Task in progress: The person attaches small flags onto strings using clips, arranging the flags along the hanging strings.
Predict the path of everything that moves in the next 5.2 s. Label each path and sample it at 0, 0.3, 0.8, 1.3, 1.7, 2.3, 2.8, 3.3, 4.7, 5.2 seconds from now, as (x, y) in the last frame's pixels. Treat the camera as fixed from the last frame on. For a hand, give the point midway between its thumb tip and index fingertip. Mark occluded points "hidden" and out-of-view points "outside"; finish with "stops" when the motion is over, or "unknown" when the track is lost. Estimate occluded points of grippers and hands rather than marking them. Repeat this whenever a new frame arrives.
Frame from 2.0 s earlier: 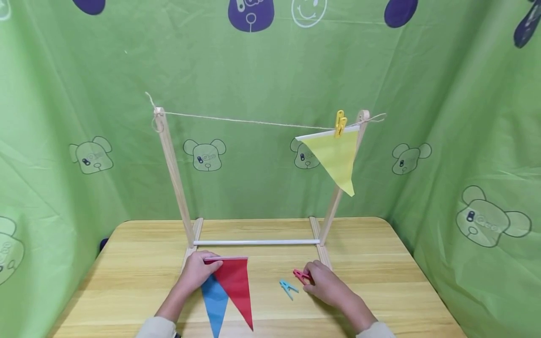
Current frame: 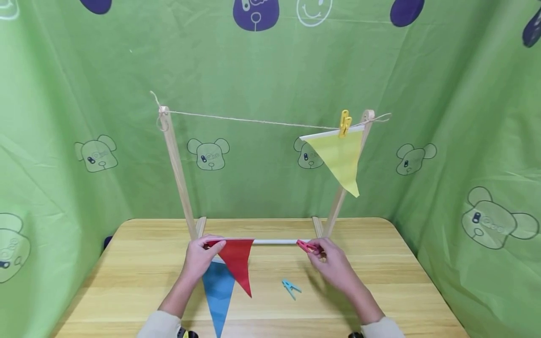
red triangular flag: (238, 258) (236, 253) (236, 245) (240, 235) (243, 228) (249, 220) (252, 211) (255, 200) (264, 176) (265, 167)
red clothespin: (307, 247) (307, 243) (306, 237) (305, 229) (307, 221) (307, 209) (305, 198) (305, 181) (304, 143) (301, 127)
left hand: (239, 239) (237, 234) (237, 228) (240, 220) (243, 213) (248, 204) (250, 194) (252, 183) (261, 158) (262, 147)
right hand: (320, 249) (320, 245) (322, 239) (322, 230) (323, 223) (324, 211) (322, 199) (323, 182) (323, 143) (320, 126)

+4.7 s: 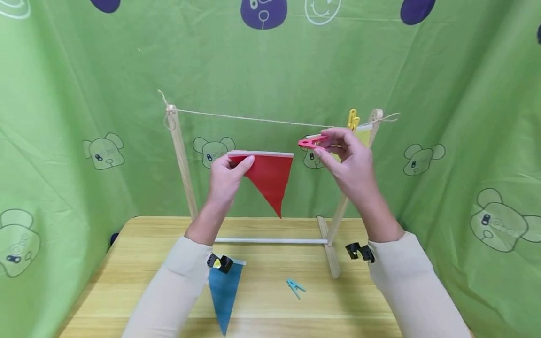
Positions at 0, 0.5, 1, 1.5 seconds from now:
red triangular flag: (270, 176) (272, 166) (274, 159) (278, 154)
red clothespin: (311, 143) (309, 127) (305, 114) (302, 109)
left hand: (267, 157) (268, 146) (271, 139) (275, 134)
right hand: (330, 143) (327, 125) (322, 112) (318, 106)

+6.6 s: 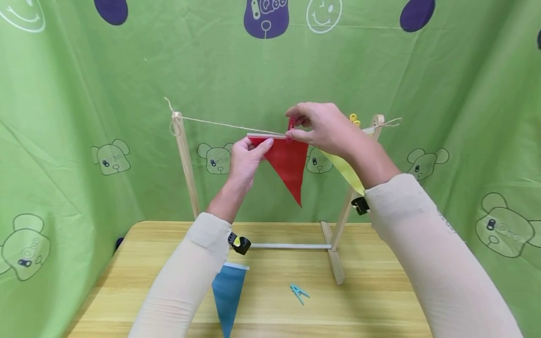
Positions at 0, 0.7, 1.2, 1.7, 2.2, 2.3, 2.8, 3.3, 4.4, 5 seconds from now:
left hand: (285, 139) (282, 142) (274, 149) (263, 166) (255, 191) (254, 195) (251, 217) (246, 236) (240, 259) (238, 262)
right hand: (302, 128) (307, 124) (319, 134) (329, 159) (329, 191) (327, 195) (321, 219) (316, 245) (308, 284) (307, 293)

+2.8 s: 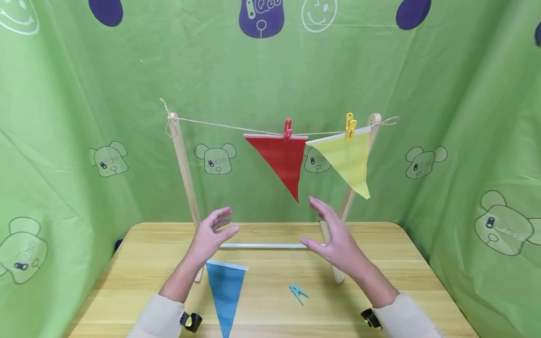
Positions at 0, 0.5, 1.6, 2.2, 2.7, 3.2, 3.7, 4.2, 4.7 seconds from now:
left hand: (249, 217) (244, 236) (239, 259) (237, 263) (238, 267) (238, 270) (237, 273) (236, 273) (233, 268)
right hand: (318, 219) (314, 245) (307, 284) (306, 293) stops

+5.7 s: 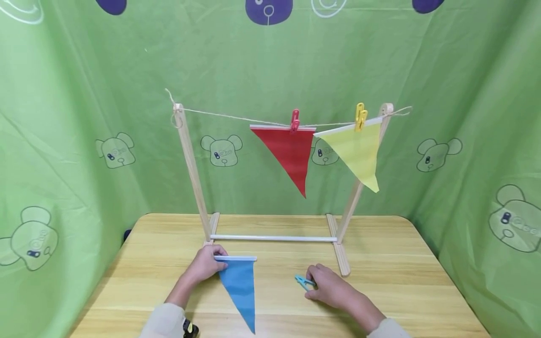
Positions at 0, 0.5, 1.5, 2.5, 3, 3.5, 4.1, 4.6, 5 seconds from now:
blue triangular flag: (241, 284) (244, 286) (247, 280) (244, 267) (243, 257) (240, 245) (241, 235) (241, 225) (242, 216)
light blue clothespin: (304, 283) (305, 282) (303, 274) (303, 253) (304, 242) (305, 232) (305, 219) (303, 206) (299, 196)
left hand: (241, 261) (246, 260) (246, 254) (243, 242) (241, 235) (238, 225) (237, 216) (236, 205) (237, 196)
right hand: (319, 288) (319, 288) (318, 276) (318, 253) (320, 243) (321, 233) (321, 220) (320, 205) (318, 197)

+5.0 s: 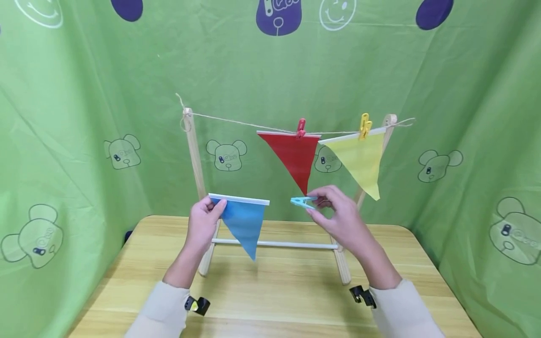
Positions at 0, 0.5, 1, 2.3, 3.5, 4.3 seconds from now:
blue triangular flag: (245, 220) (242, 210) (240, 201) (237, 173) (240, 158) (239, 153)
light blue clothespin: (303, 202) (302, 189) (300, 176) (280, 133) (258, 116) (251, 112)
left hand: (240, 200) (237, 190) (234, 178) (229, 148) (233, 135) (231, 128)
right hand: (321, 204) (322, 191) (320, 178) (297, 133) (275, 115) (264, 110)

